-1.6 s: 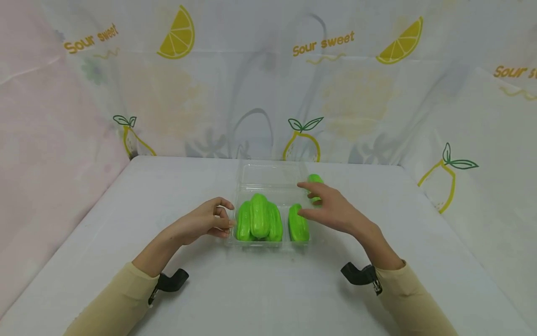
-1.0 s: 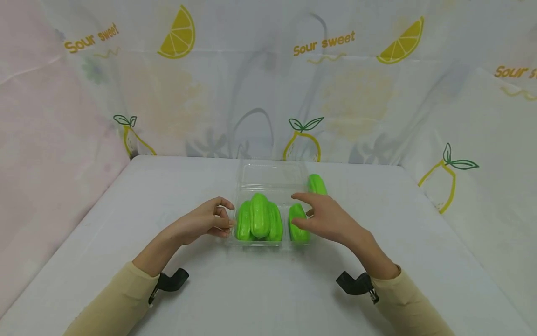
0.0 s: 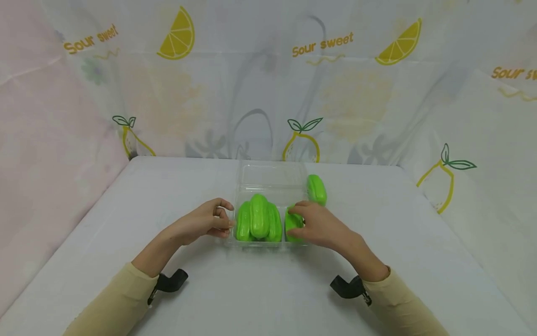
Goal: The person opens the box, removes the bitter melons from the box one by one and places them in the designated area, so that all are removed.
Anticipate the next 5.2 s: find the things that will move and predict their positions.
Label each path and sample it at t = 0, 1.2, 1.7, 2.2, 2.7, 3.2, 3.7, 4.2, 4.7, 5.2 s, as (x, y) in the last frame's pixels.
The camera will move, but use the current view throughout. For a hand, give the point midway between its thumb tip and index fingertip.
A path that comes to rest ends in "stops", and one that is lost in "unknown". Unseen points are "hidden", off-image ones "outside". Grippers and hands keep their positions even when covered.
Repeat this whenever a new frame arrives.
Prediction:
green bitter melon: (294, 224) (294, 220) (295, 216) (297, 211) (299, 207) (301, 203) (304, 196) (308, 188) (318, 182) (326, 181)
right hand: (284, 225) (287, 223) (290, 219) (293, 213) (295, 211) (298, 208) (301, 202) (304, 195) (314, 186) (322, 185)

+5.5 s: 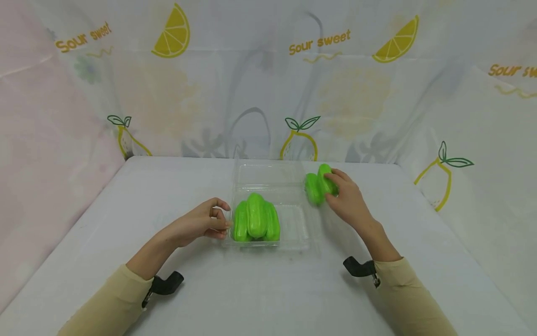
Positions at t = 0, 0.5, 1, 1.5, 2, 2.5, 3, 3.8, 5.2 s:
right hand: (323, 184) (327, 187) (327, 190) (325, 191) (326, 190) (327, 190) (325, 191) (326, 188) (292, 193)

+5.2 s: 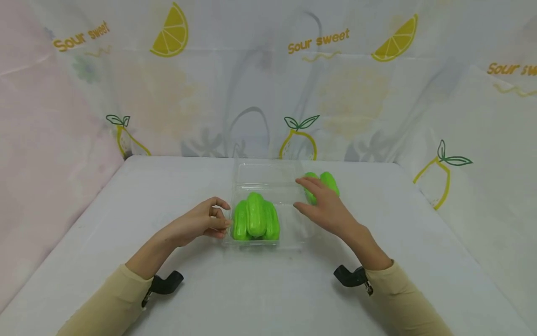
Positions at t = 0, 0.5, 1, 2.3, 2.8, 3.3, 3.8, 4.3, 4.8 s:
green bitter melon: (256, 215) (256, 215) (256, 215) (256, 214) (259, 209) (262, 205) (271, 200) (281, 193) (288, 189)
right hand: (291, 192) (269, 200) (251, 211) (243, 223) (248, 218) (253, 214) (263, 207) (272, 201) (279, 196)

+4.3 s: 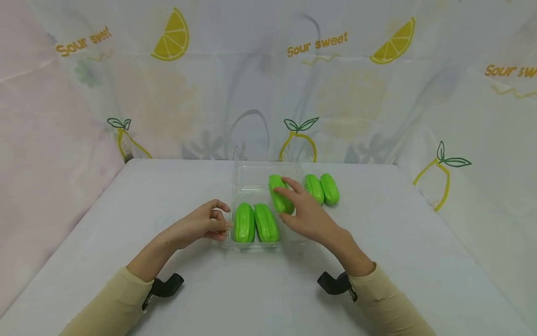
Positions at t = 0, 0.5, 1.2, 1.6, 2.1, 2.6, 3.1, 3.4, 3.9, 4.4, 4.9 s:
green bitter melon: (281, 195) (288, 190) (300, 181) (309, 176) (323, 172) (339, 169) (344, 176) (345, 180) (346, 184) (345, 187) (344, 189)
right hand: (272, 203) (279, 197) (292, 188) (303, 182) (317, 177) (333, 174) (339, 179) (341, 182) (342, 185) (342, 188) (340, 191)

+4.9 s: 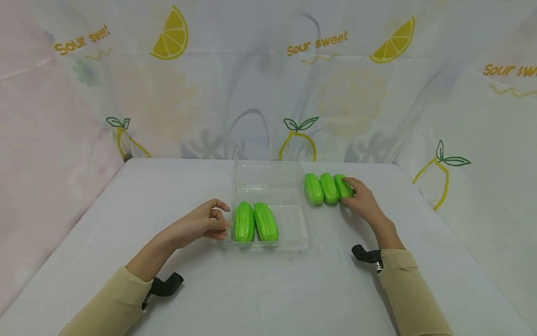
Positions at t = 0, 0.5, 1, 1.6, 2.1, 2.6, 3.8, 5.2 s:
right hand: (340, 190) (340, 190) (340, 190) (341, 185) (336, 180) (315, 182) (272, 208) (265, 221)

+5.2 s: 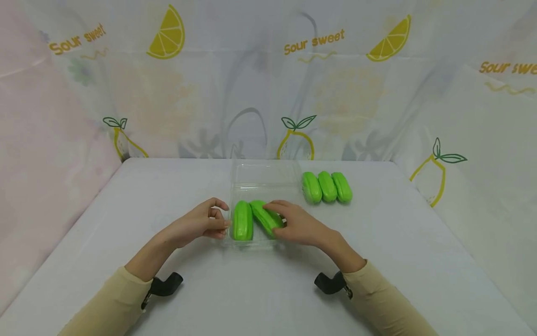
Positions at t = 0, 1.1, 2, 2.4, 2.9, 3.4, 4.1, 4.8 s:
green bitter melon: (268, 218) (279, 202) (294, 187) (306, 180) (322, 176) (336, 172) (353, 174) (357, 182)
right hand: (264, 219) (275, 203) (292, 188) (305, 181) (322, 176) (336, 172) (353, 175) (357, 181)

